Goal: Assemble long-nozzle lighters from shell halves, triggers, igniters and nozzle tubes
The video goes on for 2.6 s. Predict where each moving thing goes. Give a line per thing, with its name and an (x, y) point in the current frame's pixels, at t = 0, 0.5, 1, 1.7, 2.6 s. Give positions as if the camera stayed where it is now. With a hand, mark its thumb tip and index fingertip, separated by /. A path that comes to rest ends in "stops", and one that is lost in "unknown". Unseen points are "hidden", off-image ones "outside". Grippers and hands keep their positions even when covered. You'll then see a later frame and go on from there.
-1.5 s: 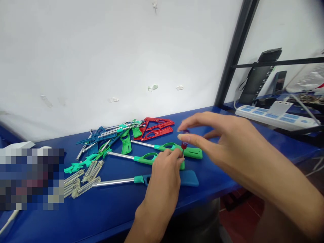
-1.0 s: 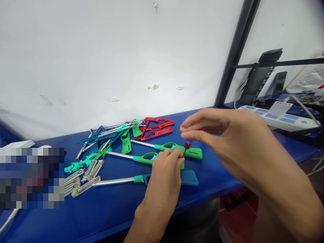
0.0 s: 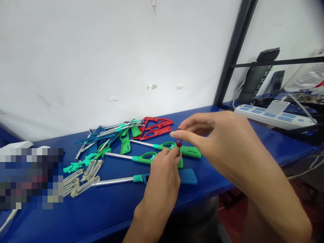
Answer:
small screwdriver with red and purple handle: (179, 145) (182, 144) (184, 145) (182, 148) (185, 140)
left hand: (177, 156)/(183, 162) (178, 156)/(183, 160) (179, 156)/(183, 160) (178, 157)/(184, 160) (172, 160)/(182, 154)
right hand: (173, 130)/(177, 134) (173, 131)/(174, 136) (180, 135)/(178, 137) (183, 138)/(178, 144) (175, 138)/(182, 139)

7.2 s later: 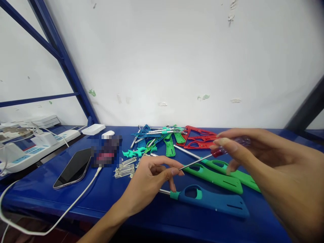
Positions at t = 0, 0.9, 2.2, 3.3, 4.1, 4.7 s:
small screwdriver with red and purple handle: (216, 153) (219, 150) (313, 179) (277, 177) (277, 178) (278, 181)
blue long-nozzle lighter: (186, 196) (186, 196) (183, 194) (178, 195) stops
left hand: (183, 168)/(186, 171) (182, 167)/(184, 169) (268, 207)/(277, 185) (241, 195)/(256, 188) (238, 195)/(255, 193) (238, 197)/(254, 192)
right hand: (219, 140)/(219, 138) (224, 139)/(223, 129) (292, 156)/(297, 148) (257, 161)/(265, 163) (259, 162)/(264, 166) (262, 164)/(275, 175)

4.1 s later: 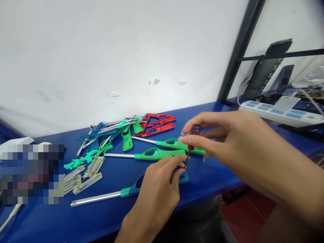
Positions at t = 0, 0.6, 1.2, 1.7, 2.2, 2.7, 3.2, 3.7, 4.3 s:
small screwdriver with red and purple handle: (191, 146) (191, 148) (189, 153) (185, 154) (184, 153) (185, 150) (183, 152) (184, 154) (187, 153)
left hand: (180, 167)/(189, 161) (178, 169)/(189, 160) (183, 170)/(188, 171) (183, 167)/(189, 169) (182, 166)/(189, 168) (182, 165)/(189, 159) (183, 166)/(189, 165) stops
right hand: (180, 136)/(184, 139) (181, 138)/(191, 144) (178, 139)/(182, 139) (172, 138)/(176, 149) (172, 139)/(180, 149) (181, 129)/(170, 134) (188, 134)/(174, 141) (189, 136)/(176, 141) (179, 135)/(177, 142)

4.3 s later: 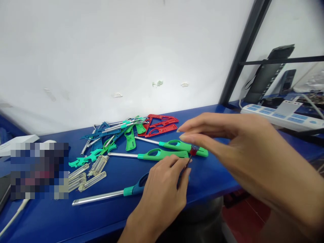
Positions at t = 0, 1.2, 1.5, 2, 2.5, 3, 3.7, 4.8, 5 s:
left hand: (187, 169)/(193, 164) (185, 166)/(192, 167) (184, 167)/(192, 162) (184, 167)/(193, 166) (185, 168)/(192, 168) (185, 169)/(193, 169) stops
right hand: (184, 136)/(183, 143) (176, 139)/(185, 143) (190, 138)/(183, 144) (193, 143)/(183, 144) (196, 144)/(184, 143) (201, 141)/(189, 149) (197, 145)/(190, 149) (194, 149)/(183, 150) (190, 145)/(187, 144)

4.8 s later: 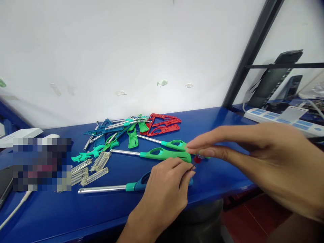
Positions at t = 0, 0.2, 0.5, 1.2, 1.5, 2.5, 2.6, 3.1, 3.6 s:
small screwdriver with red and purple handle: hidden hidden hidden hidden (184, 139) (113, 181) stops
blue long-nozzle lighter: (138, 186) (137, 187) (137, 186) (138, 186) (139, 186) (140, 191) (143, 191) (144, 193) (161, 147)
left hand: (192, 171)/(197, 172) (192, 170)/(196, 172) (189, 169)/(195, 174) (190, 172)/(197, 172) (191, 177)/(198, 176) (121, 188)/(129, 181) (125, 187)/(131, 180) (117, 188)/(135, 183) (155, 185)/(147, 159)
right hand: (200, 149)/(189, 149) (196, 145)/(193, 143) (205, 148)/(186, 147) (207, 126)/(217, 125) (191, 126)/(195, 124) (163, 216)/(150, 183) (164, 202)/(152, 185) (157, 205)/(159, 188) (170, 161)/(160, 156)

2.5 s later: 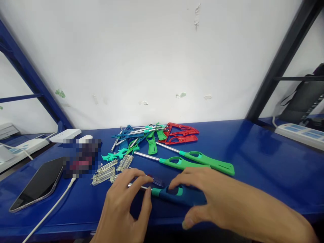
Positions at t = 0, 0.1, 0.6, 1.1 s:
blue long-nozzle lighter: (165, 194) (166, 196) (167, 198) (184, 155)
left hand: (147, 188)/(154, 183) (149, 189)/(155, 183) (143, 188)/(159, 187) (178, 192)/(171, 165)
right hand: (185, 225)/(172, 189) (184, 212)/(173, 192) (178, 214)/(180, 196) (195, 170)/(181, 164)

